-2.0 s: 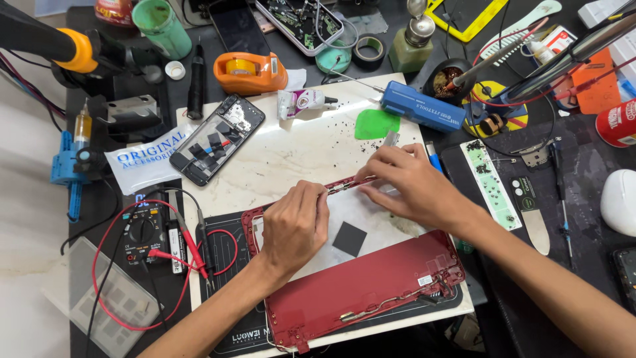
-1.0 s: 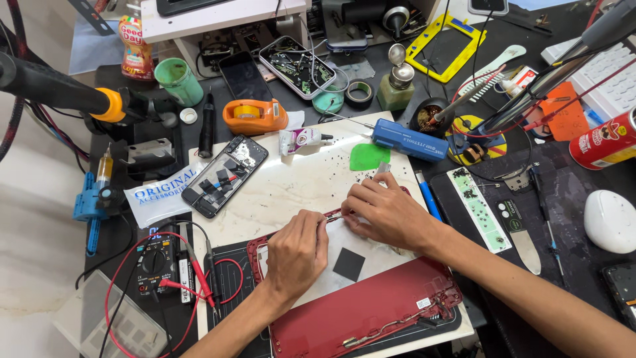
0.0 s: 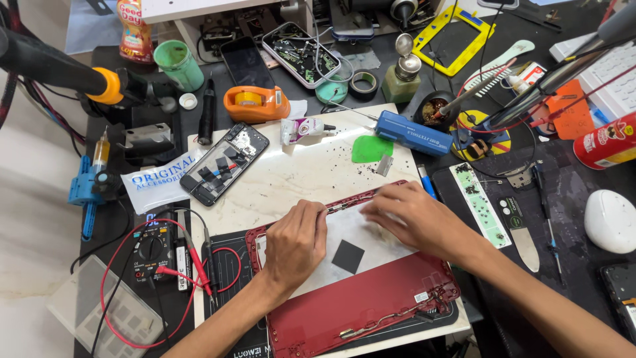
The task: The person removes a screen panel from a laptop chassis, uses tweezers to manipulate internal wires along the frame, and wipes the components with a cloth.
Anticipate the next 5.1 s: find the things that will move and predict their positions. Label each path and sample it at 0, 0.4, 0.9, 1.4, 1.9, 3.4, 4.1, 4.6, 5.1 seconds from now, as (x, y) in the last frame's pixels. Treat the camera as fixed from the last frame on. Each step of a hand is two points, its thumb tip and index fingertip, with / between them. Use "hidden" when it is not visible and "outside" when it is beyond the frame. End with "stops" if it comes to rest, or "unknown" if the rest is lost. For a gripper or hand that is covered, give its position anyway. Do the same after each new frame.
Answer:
small crumpled white cloth: (383, 232) (358, 228) (354, 227) (346, 225) (342, 225) (329, 228) (323, 229) (299, 243) (311, 237)
thin white and black antenna wires: hidden hidden hidden hidden hidden (275, 319) (270, 333) (269, 329) (270, 320)
left hand: (322, 213)/(319, 212) (323, 215)/(319, 213) (322, 216)/(318, 214) (322, 215)/(318, 213) (321, 216)/(318, 212) (292, 231)/(289, 227) (287, 228)/(283, 226) (276, 231)/(272, 235) (270, 229)/(267, 232)
right hand: (370, 222)/(365, 212) (342, 214)/(340, 205) (339, 215)/(333, 203) (340, 214)/(337, 207) (333, 214)/(334, 207) (318, 216)/(317, 211) (314, 216)/(313, 210) (297, 233)/(290, 225) (307, 228)/(299, 218)

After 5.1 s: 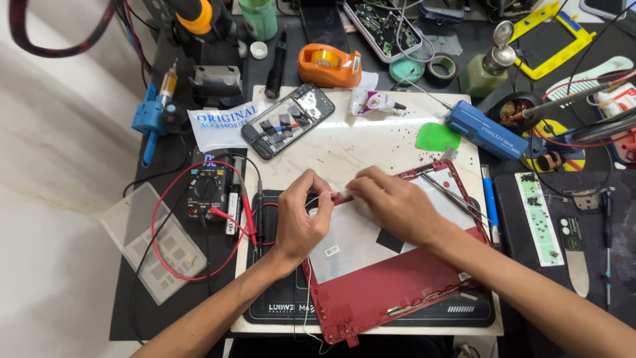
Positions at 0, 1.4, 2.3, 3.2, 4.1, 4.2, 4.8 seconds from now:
small crumpled white cloth: (362, 209) (348, 215) (341, 211) (340, 211) (315, 219) (320, 215) (327, 225)
thin white and black antenna wires: (309, 278) (314, 204) (309, 205) (308, 206) (296, 270) (297, 254) (295, 247)
left hand: (325, 191)/(322, 194) (304, 205)/(303, 212) (294, 205)/(297, 211) (296, 206)/(298, 212) (292, 208)/(296, 214) (290, 206)/(298, 213) (308, 220)/(309, 208)
right hand: (359, 199)/(354, 188) (334, 205)/(337, 202) (327, 205)/(324, 202) (324, 206)/(326, 205) (303, 210)/(305, 206) (307, 208)/(307, 205) (309, 219)/(309, 215)

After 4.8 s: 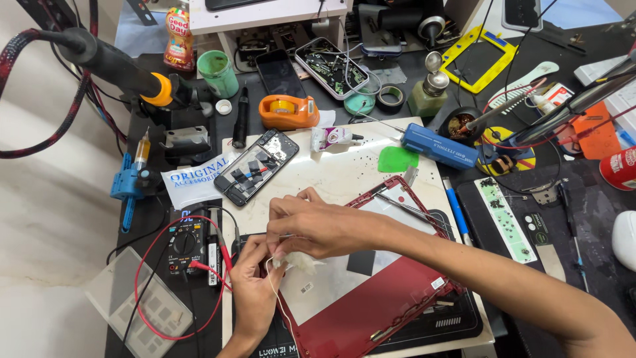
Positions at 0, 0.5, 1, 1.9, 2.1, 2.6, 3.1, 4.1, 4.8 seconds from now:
small crumpled white cloth: (300, 263) (296, 276) (293, 302) (273, 296) (348, 270) (398, 286) (305, 294) (294, 283) (292, 286)
thin white and black antenna wires: (274, 288) (273, 296) (269, 319) (276, 324) (270, 301) (280, 322) (259, 343) (289, 317) (299, 321)
left hand: (287, 259)/(286, 247) (290, 261)/(288, 251) (292, 276)/(274, 254) (298, 262)/(294, 249) (294, 251)/(294, 246) (297, 240)/(297, 233) (264, 276)/(272, 271) (288, 267)/(289, 248) (284, 259)/(289, 251)
right hand: (282, 259)/(282, 255) (275, 272)/(274, 267) (278, 310)/(277, 304) (290, 286)/(289, 286) (350, 278)/(347, 266) (400, 279)/(397, 279) (307, 269)/(301, 271) (299, 257)/(290, 261) (297, 269)/(290, 265)

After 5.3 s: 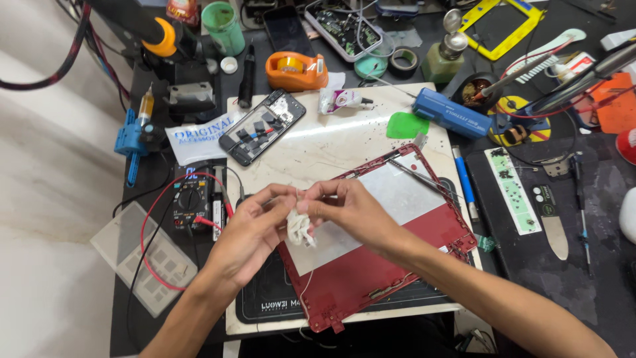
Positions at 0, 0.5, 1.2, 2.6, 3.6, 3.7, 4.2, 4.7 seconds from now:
small crumpled white cloth: (299, 227) (292, 227) (301, 255) (303, 256) (302, 240) (303, 261) (309, 245) (320, 235)
thin white and black antenna wires: (309, 273) (296, 278) (308, 276) (293, 221) (309, 256) (294, 223) (318, 233) (328, 218)
left hand: (288, 198)/(298, 196) (286, 186)/(287, 188) (267, 176)/(280, 182) (275, 187)/(281, 190) (288, 203)/(294, 204) (275, 193)/(281, 194) (289, 208)/(274, 189) (331, 258)/(346, 226)
right hand: (301, 209)/(304, 217) (299, 212)/(300, 219) (307, 236)/(309, 244) (307, 238)/(311, 247) (309, 229)/(310, 237) (308, 239)/(310, 247) (316, 229)/(316, 234) (325, 215)/(323, 221)

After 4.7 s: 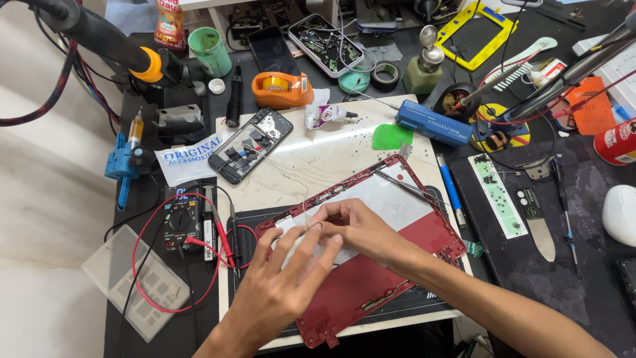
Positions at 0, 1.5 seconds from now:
small crumpled white cloth: (310, 249) (305, 212)
left hand: (320, 271)/(333, 238) (302, 245)/(315, 240)
right hand: (313, 228)/(313, 235) (328, 203)/(324, 209)

